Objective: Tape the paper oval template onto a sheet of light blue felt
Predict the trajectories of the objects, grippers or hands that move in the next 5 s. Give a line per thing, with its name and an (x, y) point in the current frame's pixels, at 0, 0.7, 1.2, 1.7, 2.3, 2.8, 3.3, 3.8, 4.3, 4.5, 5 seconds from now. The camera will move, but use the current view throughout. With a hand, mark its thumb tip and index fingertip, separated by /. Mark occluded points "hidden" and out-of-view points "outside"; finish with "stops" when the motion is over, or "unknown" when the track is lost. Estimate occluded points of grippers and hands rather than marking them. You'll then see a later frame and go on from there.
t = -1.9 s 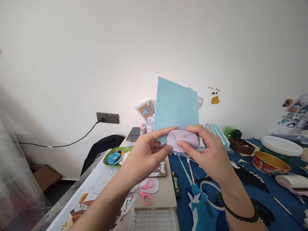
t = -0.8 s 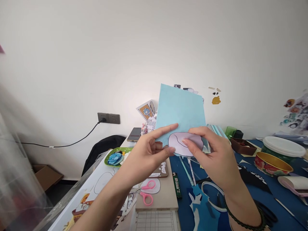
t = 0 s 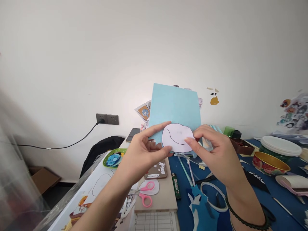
light blue felt sheet: (175, 117) (175, 117) (172, 114) (164, 106) (172, 110) (167, 123) (166, 141) (156, 149) (149, 146) (135, 137) (144, 105)
paper oval template with curved line: (179, 138) (178, 137) (176, 135) (170, 129) (173, 134) (169, 146) (168, 165) (163, 174) (160, 175) (180, 159) (157, 122)
left hand: (175, 147)/(169, 123) (176, 148)/(170, 124) (173, 145)/(167, 122) (168, 138)/(161, 116) (169, 138)/(168, 119) (165, 149)/(155, 130) (160, 168)/(156, 153) (150, 160)/(153, 159) (146, 158)/(147, 156) (135, 149)/(136, 146) (144, 120)/(152, 113)
right hand: (187, 138)/(197, 148) (187, 138)/(196, 148) (186, 137)/(191, 144) (187, 133)/(187, 132) (182, 136)/(182, 138) (195, 143)/(186, 140) (170, 169)/(167, 166) (171, 169)/(177, 154) (171, 173)/(169, 175) (183, 162)/(181, 164) (168, 118)/(167, 125)

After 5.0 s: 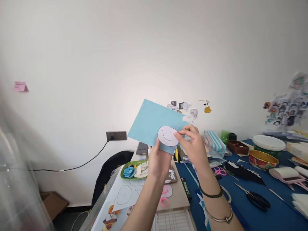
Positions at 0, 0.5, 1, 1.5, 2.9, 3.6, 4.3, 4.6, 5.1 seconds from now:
light blue felt sheet: (158, 125) (154, 125) (157, 124) (160, 124) (165, 129) (157, 124) (155, 121) (156, 123) (172, 145)
paper oval template with curved line: (168, 136) (165, 142) (168, 141) (170, 144) (170, 150) (165, 141) (163, 142) (163, 142) (181, 147)
left hand: (160, 136)/(163, 130) (158, 139)/(165, 135) (159, 138)/(167, 134) (162, 138)/(170, 138) (160, 137)/(169, 132) (151, 135)/(161, 132) (151, 137)/(161, 135) (151, 136)/(162, 135) (163, 139)/(163, 141)
right hand: (176, 133)/(175, 137) (172, 137)/(171, 141) (175, 136)/(174, 140) (174, 143)/(176, 142) (176, 148)/(175, 148) (171, 143)/(170, 144) (168, 145)/(167, 146) (167, 144)/(168, 146) (182, 143)/(183, 144)

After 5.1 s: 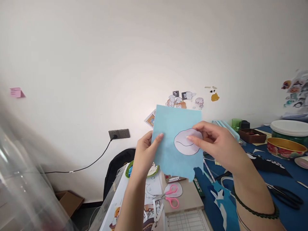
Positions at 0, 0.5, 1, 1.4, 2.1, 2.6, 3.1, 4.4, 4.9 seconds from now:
light blue felt sheet: (177, 140) (186, 158) (188, 158) (182, 140) (190, 151) (185, 141) (194, 124) (179, 122) (177, 122)
paper oval template with curved line: (188, 142) (175, 162) (176, 151) (198, 108) (184, 106) (200, 112) (181, 142) (177, 143) (212, 102)
left hand: (165, 134)/(165, 136) (173, 140)/(172, 149) (179, 167)/(183, 139) (172, 148)/(171, 139) (159, 144)/(152, 128) (163, 137)/(163, 145) (172, 134)/(174, 128) (161, 135)/(169, 130) (150, 131)/(154, 129)
right hand: (189, 137)/(191, 138) (173, 155)/(175, 157) (175, 144)/(178, 146) (206, 117)/(206, 110) (190, 137)/(191, 110) (205, 124)/(205, 116) (182, 142)/(183, 140) (178, 144)/(181, 141) (219, 117)/(214, 106)

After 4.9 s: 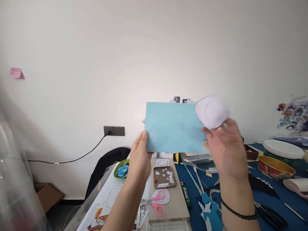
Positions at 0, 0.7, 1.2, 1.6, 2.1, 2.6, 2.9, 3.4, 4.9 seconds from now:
light blue felt sheet: (175, 127) (181, 116) (172, 121) (181, 129) (178, 126) stops
paper oval template with curved line: (212, 112) (235, 111) (215, 114) (173, 143) stops
left hand: (147, 131)/(151, 130) (171, 138)/(146, 121) (166, 139)/(165, 125) (174, 155)/(171, 124) (174, 152)/(166, 121) (174, 150)/(166, 121) (174, 149)/(166, 120) (174, 150)/(167, 121) (170, 148)/(166, 121)
right hand: (217, 128)/(214, 116) (205, 125)/(234, 118) (212, 125)/(221, 121) (179, 137)/(181, 141) (179, 137)/(179, 142) (180, 139)/(181, 142) stops

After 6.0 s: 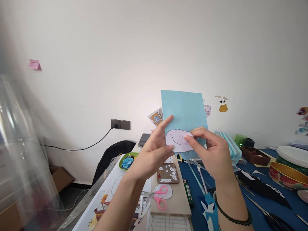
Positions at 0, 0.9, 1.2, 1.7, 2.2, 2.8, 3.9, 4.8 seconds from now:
light blue felt sheet: (185, 122) (185, 123) (185, 122) (185, 123) (184, 125) (183, 127) (186, 130) (174, 108)
paper oval template with curved line: (180, 141) (180, 141) (181, 141) (181, 140) (181, 141) (181, 142) (182, 146) (175, 132)
left hand: (177, 143)/(174, 117) (176, 143)/(174, 116) (176, 144)/(174, 117) (176, 145)/(175, 117) (171, 143)/(174, 119) (174, 148)/(174, 120) (179, 152)/(176, 122) (177, 135)/(143, 111)
right hand: (187, 137)/(188, 143) (187, 136)/(191, 144) (187, 136)/(191, 145) (187, 136)/(189, 143) (187, 137)/(190, 143) (186, 138)/(190, 144) (189, 134)/(199, 156) (175, 136)/(175, 139)

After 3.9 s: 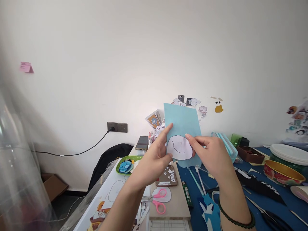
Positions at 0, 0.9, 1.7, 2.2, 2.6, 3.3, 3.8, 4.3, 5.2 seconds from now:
light blue felt sheet: (183, 132) (171, 111) (164, 108) (156, 109) (159, 113) (159, 120) (169, 117) (171, 117) (174, 116)
paper oval template with curved line: (180, 148) (173, 134) (172, 135) (167, 142) (166, 145) (160, 144) (167, 137) (168, 137) (168, 132)
left hand: (177, 154)/(173, 124) (175, 137)/(141, 114) (178, 141)/(170, 142) (166, 132)/(165, 132) (169, 133)/(156, 123) (162, 132)/(159, 128) (167, 137)/(166, 132) (167, 136)/(167, 131) (162, 132)/(149, 116)
right hand: (187, 136)/(197, 157) (172, 138)/(173, 141) (183, 131)/(181, 142) (172, 141)/(172, 146) (175, 135)/(174, 131) (183, 131)/(179, 130) (186, 130)/(186, 130) (184, 133)/(183, 132) (182, 132)/(180, 131)

